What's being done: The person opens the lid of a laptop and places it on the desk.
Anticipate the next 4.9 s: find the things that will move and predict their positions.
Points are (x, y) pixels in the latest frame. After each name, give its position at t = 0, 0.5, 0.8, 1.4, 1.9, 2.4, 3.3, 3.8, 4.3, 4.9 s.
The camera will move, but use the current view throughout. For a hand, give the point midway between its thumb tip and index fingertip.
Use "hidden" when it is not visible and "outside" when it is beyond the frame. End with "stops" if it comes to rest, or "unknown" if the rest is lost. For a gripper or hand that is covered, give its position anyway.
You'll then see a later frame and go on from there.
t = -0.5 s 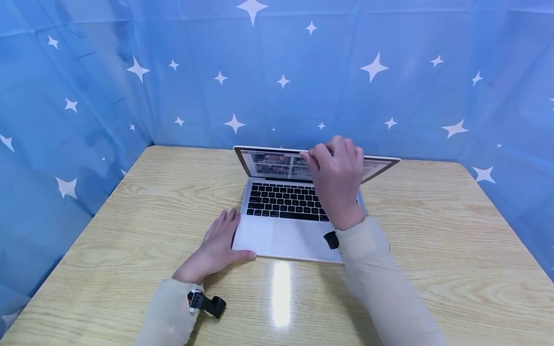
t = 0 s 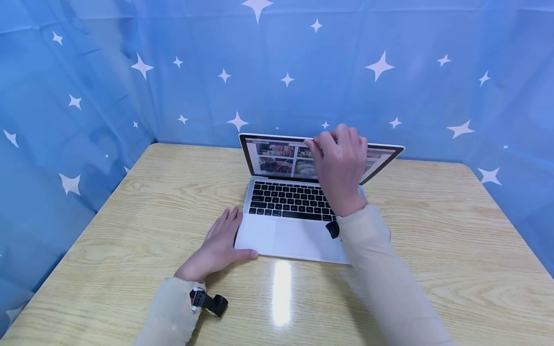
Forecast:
right hand: (320, 141) (320, 135) (321, 130) (324, 125) (325, 122) (324, 120) stops

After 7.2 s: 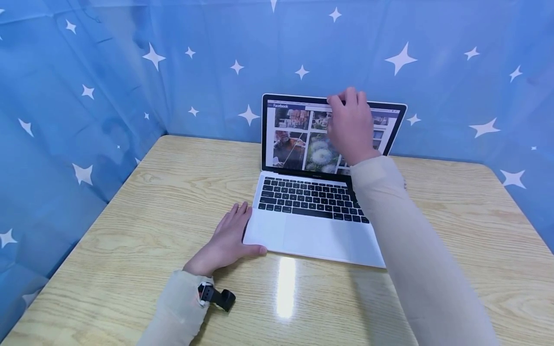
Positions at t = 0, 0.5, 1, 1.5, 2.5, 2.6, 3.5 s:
right hand: (341, 103) (341, 104) (335, 105) (335, 105) (334, 105) stops

